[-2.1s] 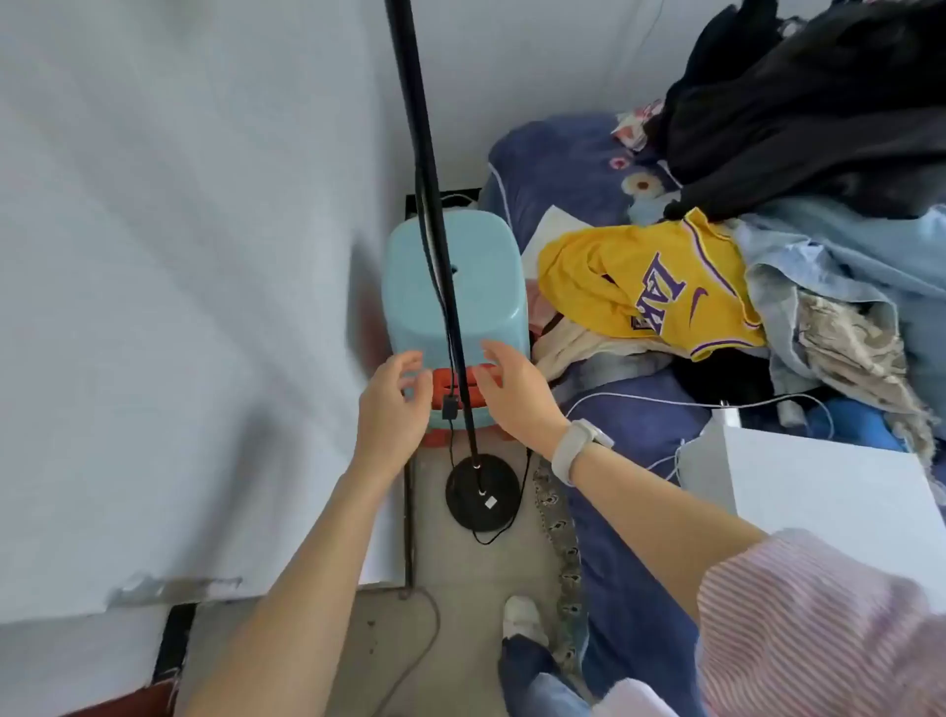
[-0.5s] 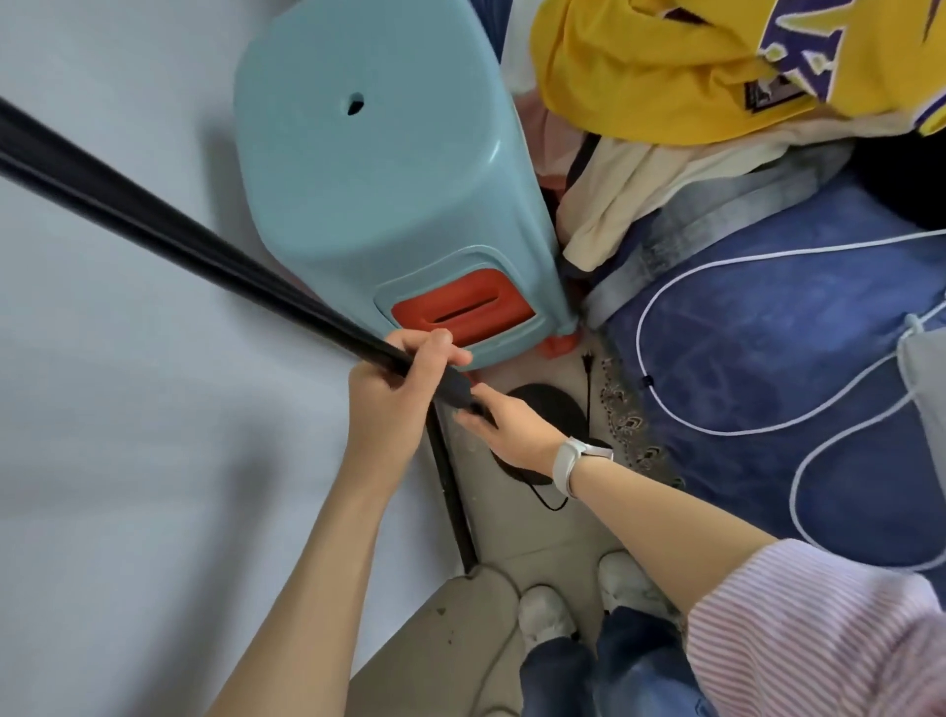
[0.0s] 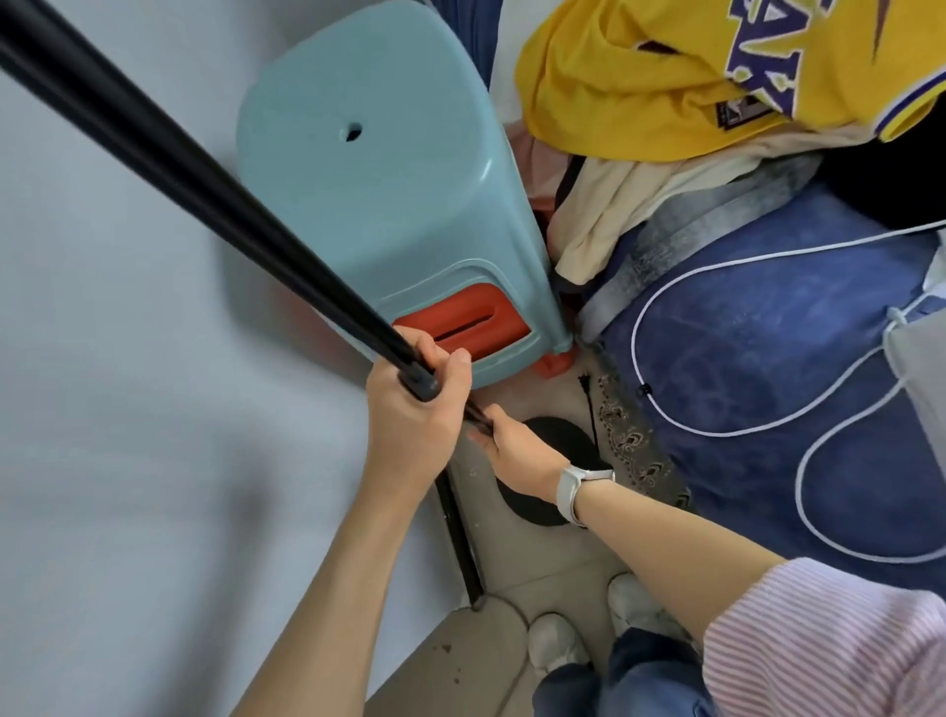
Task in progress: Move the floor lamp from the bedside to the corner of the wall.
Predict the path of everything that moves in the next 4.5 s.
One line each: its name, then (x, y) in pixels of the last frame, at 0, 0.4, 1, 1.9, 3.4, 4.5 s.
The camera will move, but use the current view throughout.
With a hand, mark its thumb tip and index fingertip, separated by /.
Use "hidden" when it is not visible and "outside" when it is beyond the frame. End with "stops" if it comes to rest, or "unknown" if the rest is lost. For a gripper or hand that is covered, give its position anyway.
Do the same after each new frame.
black floor lamp: (377, 337) (258, 215) hidden hidden hidden hidden
black power cord with inline switch: (418, 381) (334, 339) hidden hidden hidden hidden
left hand: (461, 348)/(440, 361) (428, 276)/(336, 320) unknown
right hand: (469, 430)/(477, 434) (471, 507)/(490, 537) unknown

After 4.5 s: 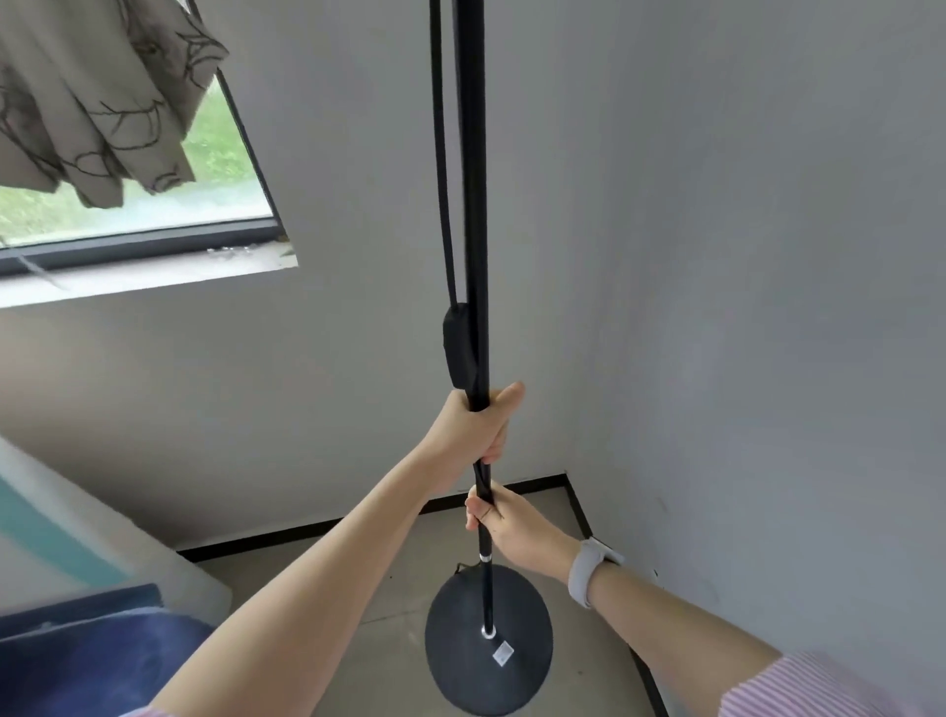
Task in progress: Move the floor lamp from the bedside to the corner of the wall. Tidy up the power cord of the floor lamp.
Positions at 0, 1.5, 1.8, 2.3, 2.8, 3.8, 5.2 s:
black floor lamp: (476, 303) (459, 510) (453, 512) (416, 509) (395, 439) (493, 334) (553, 332)
black power cord with inline switch: (460, 346) (435, 533) (428, 532) (439, 544) (403, 503) (485, 440) (533, 437)
left hand: (521, 386)/(484, 419) (491, 541)/(475, 563) (484, 545)/(476, 569) (462, 567)/(449, 535) (399, 470)/(408, 464) (492, 369)/(501, 366) (551, 372)/(558, 369)
right hand: (468, 489)/(470, 510) (466, 580)/(464, 583) (461, 582)/(459, 583) (484, 582)/(482, 560) (413, 523)/(418, 489) (485, 410)/(489, 418) (537, 408)/(535, 416)

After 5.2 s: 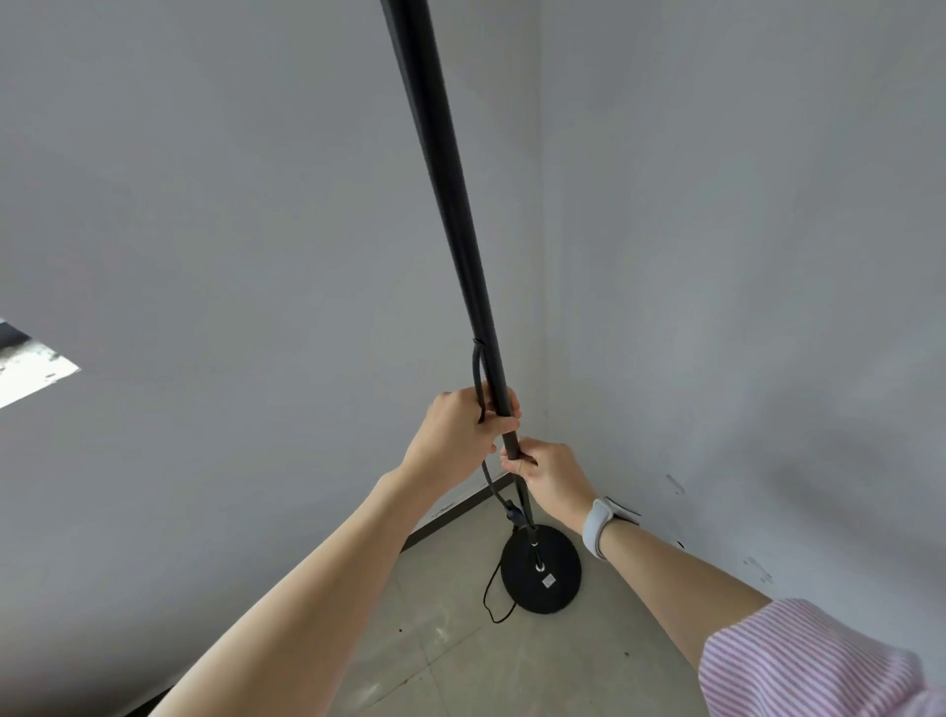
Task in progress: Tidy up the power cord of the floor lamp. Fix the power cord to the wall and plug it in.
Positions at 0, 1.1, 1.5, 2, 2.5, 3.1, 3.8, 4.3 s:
black floor lamp: (495, 377) (508, 426) stops
black power cord with inline switch: (511, 512) (478, 594) (616, 661) outside outside outside outside (591, 609)
left hand: (509, 417)/(517, 413) (422, 537)/(439, 528) outside/(528, 692) outside outside outside outside (718, 693)/(727, 691)
right hand: (504, 456)/(504, 464) (514, 638)/(510, 678) outside outside outside unknown

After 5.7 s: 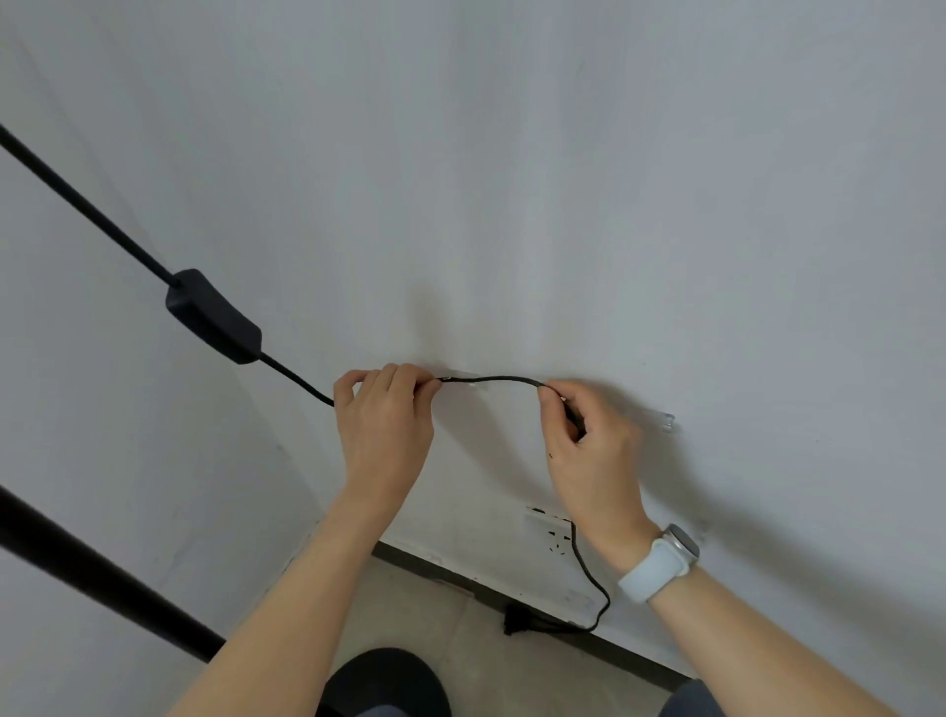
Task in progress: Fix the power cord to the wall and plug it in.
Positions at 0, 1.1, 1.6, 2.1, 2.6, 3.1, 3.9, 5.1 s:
black power cord with inline switch: (303, 384) (425, 381) (434, 382) (445, 387) (552, 394) (642, 394) (705, 524) (739, 520)
left hand: (427, 376)/(420, 392) (579, 416)/(580, 422) (579, 410)/(573, 423) (580, 398)/(567, 412) (657, 516)/(642, 503) (698, 494)/(661, 512) (592, 623)/(594, 578) (521, 601)/(520, 600)
right hand: (545, 389)/(536, 400) (664, 432)/(675, 429) (678, 407)/(703, 421) (699, 467)/(707, 480) (679, 539)/(688, 587) (731, 567)/(727, 575) (624, 560)/(611, 564) (643, 620)/(611, 601)

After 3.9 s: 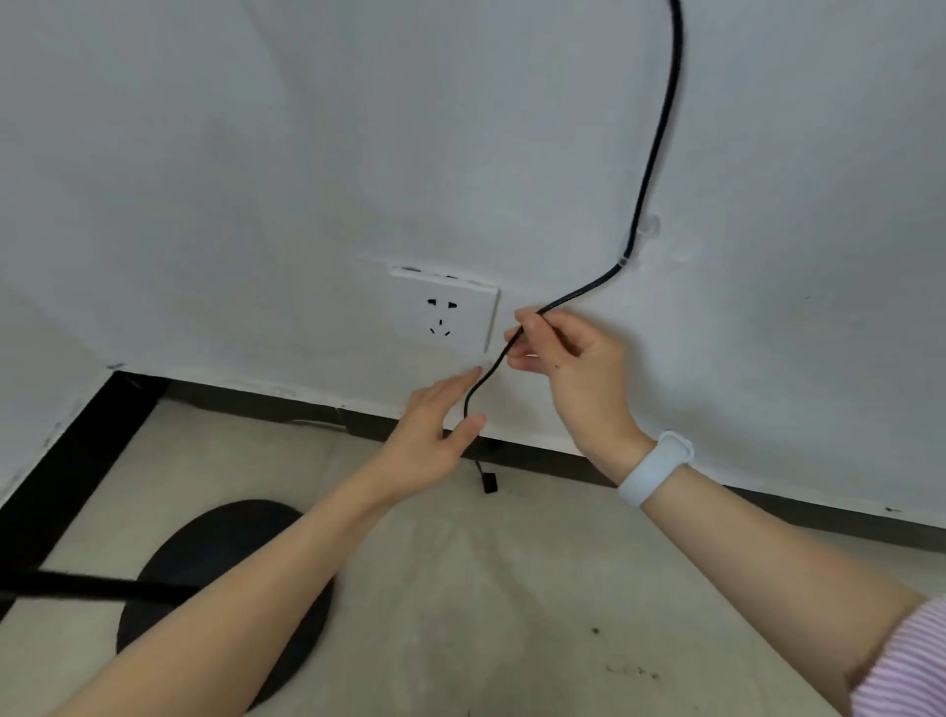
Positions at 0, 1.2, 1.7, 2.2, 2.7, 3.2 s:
black power cord with inline switch: (633, 244) (650, 267) (642, 284) (636, 286) (625, 288) (626, 277)
left hand: (485, 408)/(485, 364) (398, 411)/(397, 410) (423, 408)/(419, 415) (437, 397)/(425, 404) (434, 396)/(422, 399) (414, 402)/(392, 392)
right hand: (527, 316)/(511, 322) (539, 400)/(504, 387) (523, 426)/(499, 405) (542, 439)/(508, 413) (552, 453)/(535, 428) (559, 469)/(523, 432)

